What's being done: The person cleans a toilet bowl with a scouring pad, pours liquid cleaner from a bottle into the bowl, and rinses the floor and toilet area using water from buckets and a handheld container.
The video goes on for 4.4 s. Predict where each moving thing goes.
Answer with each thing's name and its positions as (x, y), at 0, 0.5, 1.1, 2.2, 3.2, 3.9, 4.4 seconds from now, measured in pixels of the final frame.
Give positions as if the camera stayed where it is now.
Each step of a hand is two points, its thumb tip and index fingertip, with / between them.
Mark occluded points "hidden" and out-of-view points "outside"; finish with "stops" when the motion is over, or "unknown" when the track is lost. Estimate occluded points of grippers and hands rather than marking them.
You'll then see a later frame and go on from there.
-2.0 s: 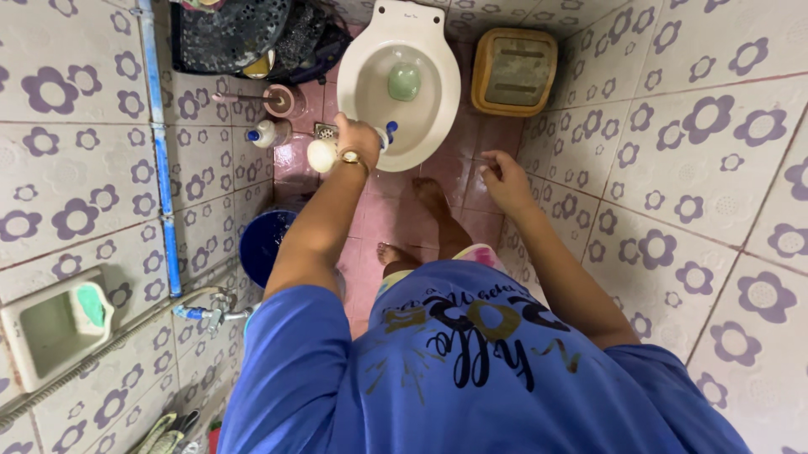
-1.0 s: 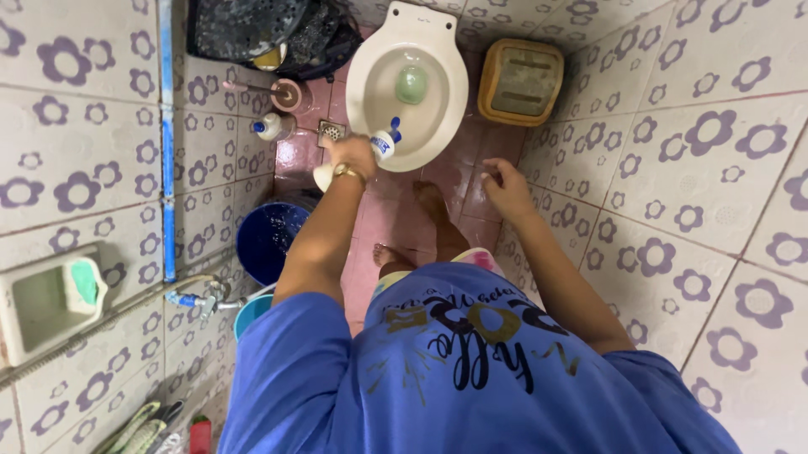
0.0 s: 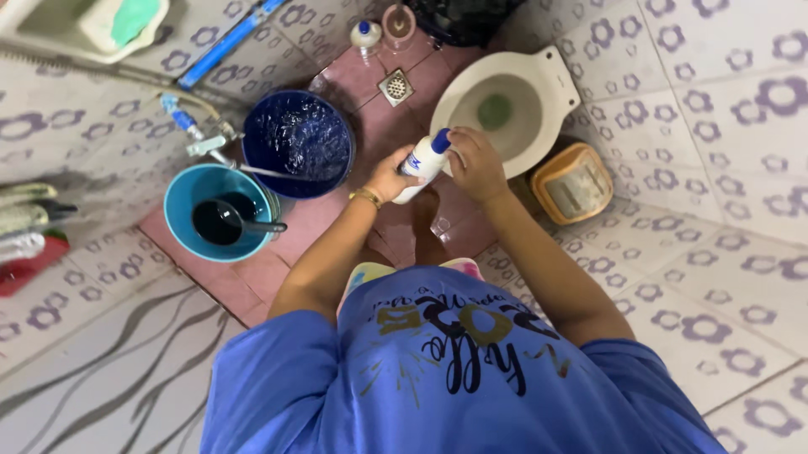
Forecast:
white cleaner bottle with blue cap: (420, 166) (414, 153) (430, 57) hidden hidden hidden hidden
left hand: (422, 183)/(414, 148) (415, 177)/(405, 141) (404, 154)/(393, 140) (399, 194)/(388, 183) (284, 252)/(281, 257) (242, 230)/(234, 230) (261, 248)/(268, 244)
right hand: (449, 154)/(450, 137) (420, 147)/(426, 125) (443, 57)/(445, 55) (438, 36)/(444, 29) (371, 218)/(369, 215) (349, 240)/(349, 238) (329, 249)/(328, 249)

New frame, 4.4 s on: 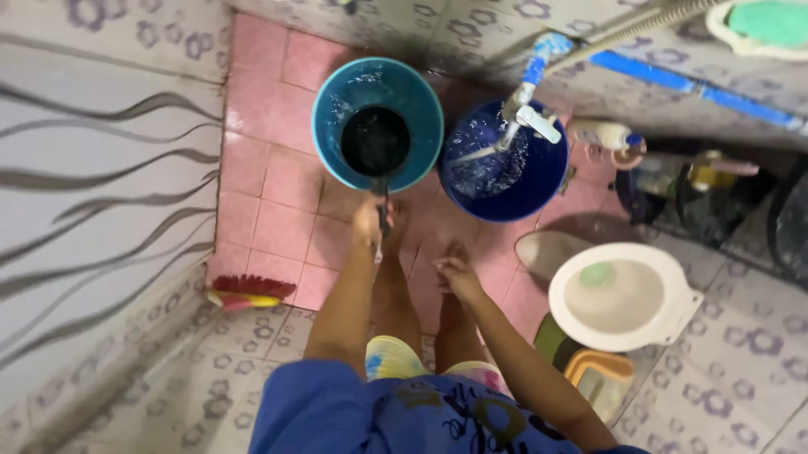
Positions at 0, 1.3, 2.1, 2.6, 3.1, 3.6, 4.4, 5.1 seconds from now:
black plastic water dipper: (375, 144) (371, 287) (154, 295) (383, 291) (161, 253) (318, 218) (377, 150) (310, 403)
left hand: (381, 196)/(387, 197) (432, 316)/(429, 306) (202, 296)/(210, 296) (243, 324)/(251, 325) (223, 303)/(223, 298) (236, 304)/(242, 304) (365, 323)/(366, 325) (317, 371)/(321, 368)
right hand: (442, 266)/(436, 263) (396, 310)/(412, 312) (225, 312)/(217, 316) (370, 285)/(372, 281) (175, 259)/(177, 262) (357, 246)/(355, 243) (398, 173)/(397, 157) (369, 404)/(358, 372)

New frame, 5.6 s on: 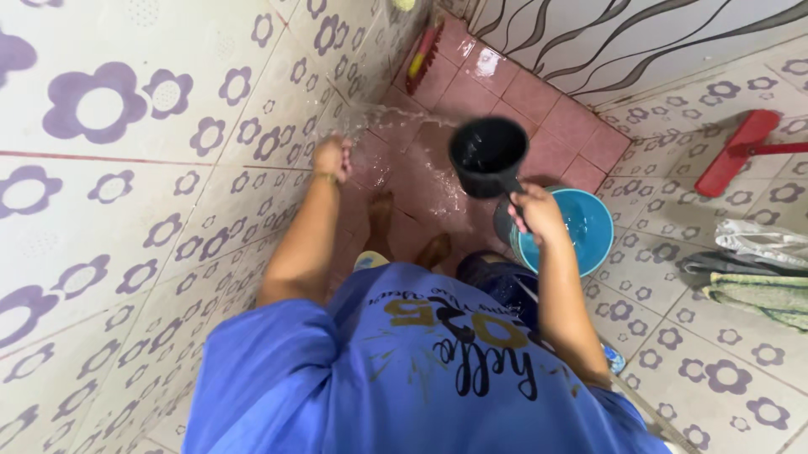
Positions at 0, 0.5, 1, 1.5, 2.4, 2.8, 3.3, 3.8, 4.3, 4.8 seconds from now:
black plastic water dipper: (489, 158) (510, 203) (518, 28) (552, 212) (568, 234) (568, 230) (499, 208) (474, 194) (594, 234) (480, 174)
left hand: (337, 132)/(348, 144) (362, 168)/(363, 174) (369, 161)/(369, 166) (421, 166)/(420, 168) (421, 211)/(419, 215) (423, 217)/(422, 222) (429, 189)/(427, 186) (345, 180)/(350, 179) (380, 199)/(384, 198) (459, 214)/(449, 225)
right hand: (516, 197)/(510, 191) (514, 176)/(523, 175) (525, 69)/(530, 61) (564, 234)/(560, 237) (547, 252)/(553, 248) (561, 266)/(565, 258) (502, 249)/(507, 242) (504, 220)/(503, 210) (570, 247)/(586, 231) (497, 210)/(501, 199)

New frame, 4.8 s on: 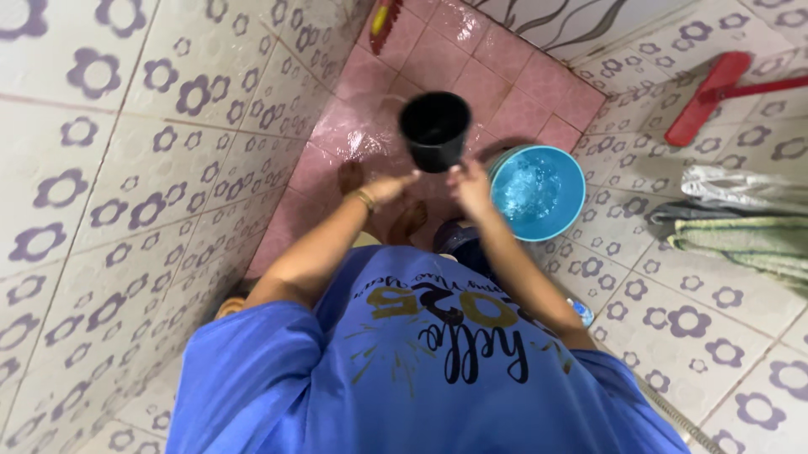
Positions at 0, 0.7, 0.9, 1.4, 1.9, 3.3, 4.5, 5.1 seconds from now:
black plastic water dipper: (436, 131) (406, 104) (405, 94) (407, 91) (507, 128) (551, 185) (503, 268) outside
left hand: (415, 175)/(407, 187) (383, 183)/(382, 162) (374, 172)/(372, 155) (389, 156)/(383, 142) (471, 166)/(471, 159) (533, 176)/(536, 175) (489, 271)/(482, 275) outside
right hand: (455, 169)/(460, 158) (418, 141)/(419, 138) (405, 108)/(404, 109) (440, 150)/(443, 149) (489, 210)/(494, 205) (468, 218)/(472, 220) outside outside

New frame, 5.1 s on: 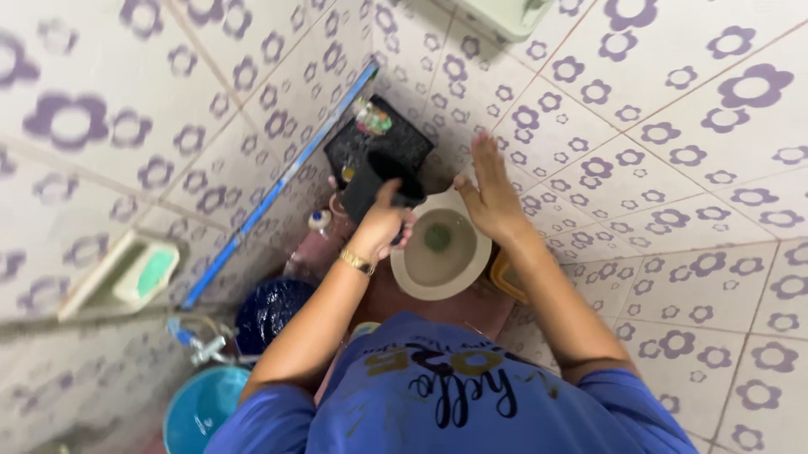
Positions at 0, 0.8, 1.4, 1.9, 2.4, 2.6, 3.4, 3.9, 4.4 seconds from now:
black plastic water dipper: (381, 187) (422, 7) outside outside outside outside outside outside outside
left hand: (405, 217)/(386, 184) (442, 15)/(462, 10) (439, 14)/(455, 10) (441, 8)/(448, 9) (438, 18)/(454, 6) outside/(448, 8) (436, 5)/(452, 6) (434, 7)/(452, 7) (440, 20)/(450, 16)
right hand: (458, 178)/(476, 138) (439, 35)/outside (461, 16)/outside outside outside outside outside outside outside

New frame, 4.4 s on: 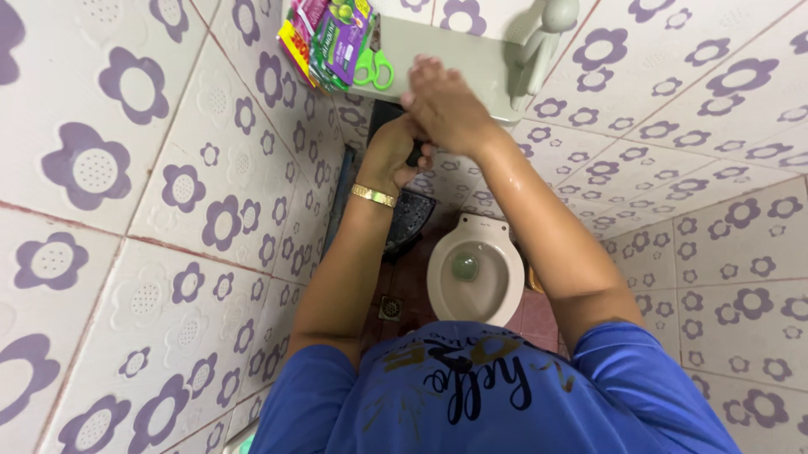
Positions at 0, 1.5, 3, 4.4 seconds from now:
black plastic water dipper: (391, 115) (425, 326) outside outside
left hand: (428, 130)/(435, 122) (451, 395)/(442, 376) outside outside
right hand: (411, 94)/(429, 60) (482, 274)/(481, 286) outside (497, 449)/(498, 453)

